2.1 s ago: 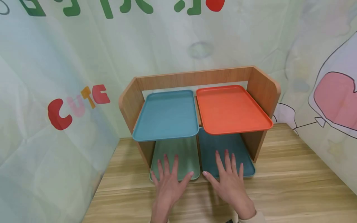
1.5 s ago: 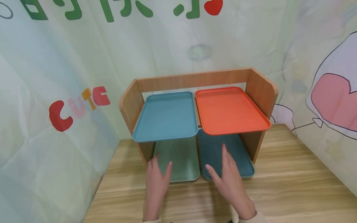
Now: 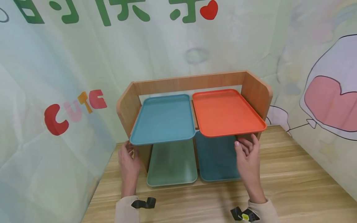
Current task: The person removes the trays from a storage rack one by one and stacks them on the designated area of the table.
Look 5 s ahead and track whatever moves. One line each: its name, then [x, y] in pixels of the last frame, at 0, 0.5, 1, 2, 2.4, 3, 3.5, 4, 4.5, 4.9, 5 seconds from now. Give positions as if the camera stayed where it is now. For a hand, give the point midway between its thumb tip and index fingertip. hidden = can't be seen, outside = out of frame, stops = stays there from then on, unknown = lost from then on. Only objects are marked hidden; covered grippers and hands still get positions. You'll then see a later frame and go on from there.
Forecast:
orange plastic tray: [225, 111] [225, 111] [226, 111] [225, 112] [226, 113] [226, 114] [225, 115] [225, 118] [220, 124] [216, 128] [215, 129]
right hand: [237, 137] [250, 129] [251, 126] [251, 126] [254, 129] [256, 131] [258, 131] [261, 133] [260, 134] [257, 135] [257, 136]

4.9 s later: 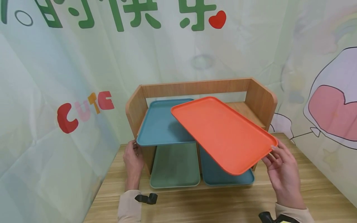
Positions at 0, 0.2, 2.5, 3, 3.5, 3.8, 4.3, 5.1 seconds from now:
orange plastic tray: [222, 131] [221, 132] hidden [205, 181] [205, 188] [205, 193] [206, 200] [209, 205]

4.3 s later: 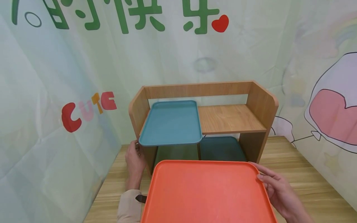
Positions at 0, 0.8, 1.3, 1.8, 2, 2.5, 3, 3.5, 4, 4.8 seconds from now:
orange plastic tray: [208, 201] [210, 205] [211, 208] [210, 212] [208, 213] [206, 215] [205, 216] [204, 216] stops
right hand: [247, 167] [247, 173] [247, 176] [243, 181] [238, 184] [233, 189] [231, 191] [229, 191] [228, 192] [228, 196]

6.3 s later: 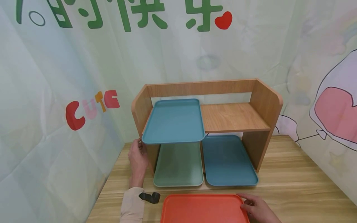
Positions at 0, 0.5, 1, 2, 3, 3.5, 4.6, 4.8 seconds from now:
right hand: [231, 199] [230, 199] [230, 201] [231, 199] [227, 168] [219, 155] [198, 134] [197, 132]

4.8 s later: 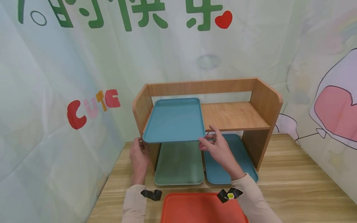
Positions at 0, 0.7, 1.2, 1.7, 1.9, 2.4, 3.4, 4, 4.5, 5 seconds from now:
light blue plastic tray: [176, 120] [175, 119] [176, 119] [175, 120] [174, 121] [177, 122] [183, 131] [186, 140] [190, 146] [194, 158]
right hand: [197, 131] [195, 130] [194, 129] [196, 130] [198, 131] [203, 134] [217, 138] [225, 141] [233, 144] [238, 148]

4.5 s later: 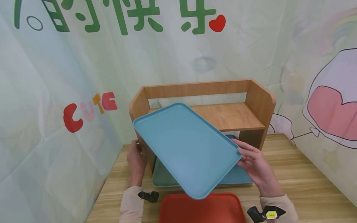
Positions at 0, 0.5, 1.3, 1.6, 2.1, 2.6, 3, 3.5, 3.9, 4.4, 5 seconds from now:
light blue plastic tray: [186, 147] [190, 159] [199, 177] [204, 186] [210, 195] [214, 203] [213, 208] [211, 209] [208, 211] [206, 213] [206, 215]
right hand: [228, 144] [233, 148] [242, 160] [245, 167] [249, 175] [252, 180] [248, 183] [242, 183] [234, 184] [229, 184] [226, 186]

